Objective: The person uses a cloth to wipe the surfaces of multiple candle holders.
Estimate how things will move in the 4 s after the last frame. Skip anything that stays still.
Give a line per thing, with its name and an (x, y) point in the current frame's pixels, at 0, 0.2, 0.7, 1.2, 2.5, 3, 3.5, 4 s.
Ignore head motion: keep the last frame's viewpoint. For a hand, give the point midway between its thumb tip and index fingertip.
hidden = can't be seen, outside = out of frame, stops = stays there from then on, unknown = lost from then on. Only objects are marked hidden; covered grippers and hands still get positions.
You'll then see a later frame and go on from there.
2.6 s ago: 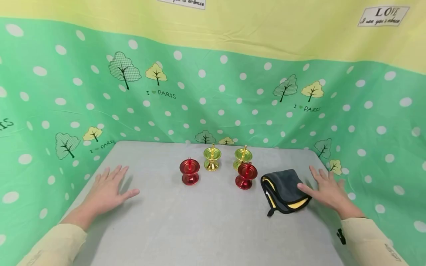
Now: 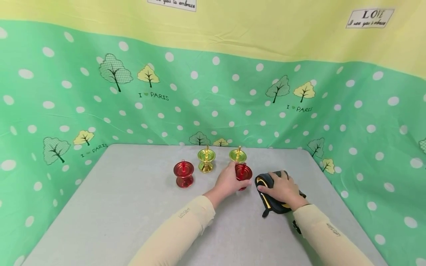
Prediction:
red metallic candle holder: (243, 176) (243, 176) (242, 176) (231, 175) (208, 194) (204, 195) (204, 195) (208, 182)
gray and yellow cloth: (276, 191) (275, 192) (275, 192) (275, 188) (237, 188) (237, 191) (232, 191) (230, 205)
left hand: (241, 172) (242, 172) (242, 173) (232, 171) (213, 187) (210, 190) (213, 192) (213, 181)
right hand: (264, 181) (265, 182) (266, 182) (271, 172) (227, 195) (228, 195) (221, 199) (224, 191)

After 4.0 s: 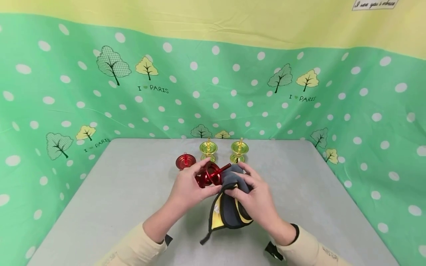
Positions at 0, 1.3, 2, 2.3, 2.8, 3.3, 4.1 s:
red metallic candle holder: (209, 175) (211, 176) (209, 178) (211, 180) (211, 182) (198, 176) (208, 182)
gray and yellow cloth: (232, 198) (230, 201) (234, 182) (235, 178) (236, 178) (259, 162) (237, 198)
left hand: (214, 174) (210, 176) (206, 171) (214, 180) (216, 182) (204, 176) (216, 182)
right hand: (225, 184) (221, 178) (225, 180) (219, 179) (218, 179) (244, 162) (221, 180)

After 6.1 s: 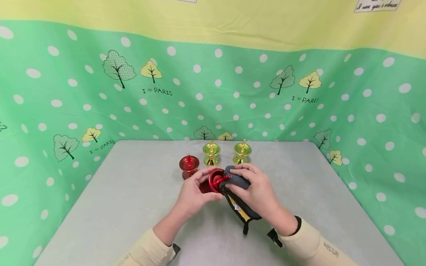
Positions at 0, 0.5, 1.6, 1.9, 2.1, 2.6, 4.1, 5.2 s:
gray and yellow cloth: (241, 194) (237, 199) (246, 195) (243, 200) (245, 199) (240, 202) (246, 201) (248, 204)

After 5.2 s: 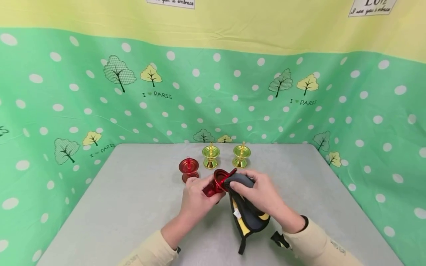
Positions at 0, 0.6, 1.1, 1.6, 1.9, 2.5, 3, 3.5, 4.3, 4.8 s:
gray and yellow cloth: (248, 205) (249, 206) (251, 200) (245, 199) (244, 193) (243, 177) (237, 175) (238, 173) stops
left hand: (220, 187) (220, 184) (222, 188) (216, 178) (216, 179) (218, 181) (219, 182) (213, 176) (211, 172) (208, 172)
right hand: (230, 180) (229, 185) (232, 182) (228, 179) (232, 174) (232, 174) (227, 175) (228, 172) (224, 169) (226, 169)

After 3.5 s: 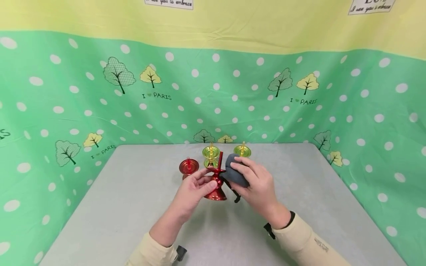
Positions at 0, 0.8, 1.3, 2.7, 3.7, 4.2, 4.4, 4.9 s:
red metallic candle holder: (217, 181) (212, 179) (211, 179) (213, 168) stops
gray and yellow cloth: (238, 174) (233, 171) (236, 171) (233, 186) stops

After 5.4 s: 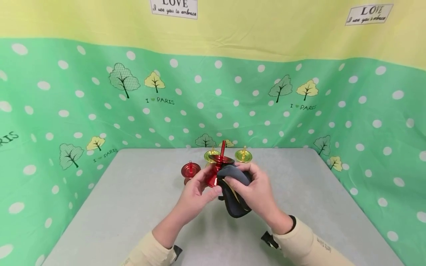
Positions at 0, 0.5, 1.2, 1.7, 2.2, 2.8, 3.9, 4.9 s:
red metallic candle holder: (216, 171) (216, 172) (219, 173) (217, 174) (216, 174) (216, 175) (214, 179) (217, 184)
gray and yellow cloth: (235, 189) (235, 189) (239, 190) (236, 193) (235, 193) (236, 193) (237, 196) (241, 200)
left hand: (215, 176) (214, 177) (220, 179) (223, 181) (218, 179) (218, 180) (215, 177) (217, 181)
right hand: (229, 177) (229, 177) (234, 178) (231, 180) (229, 180) (229, 179) (225, 188) (229, 189)

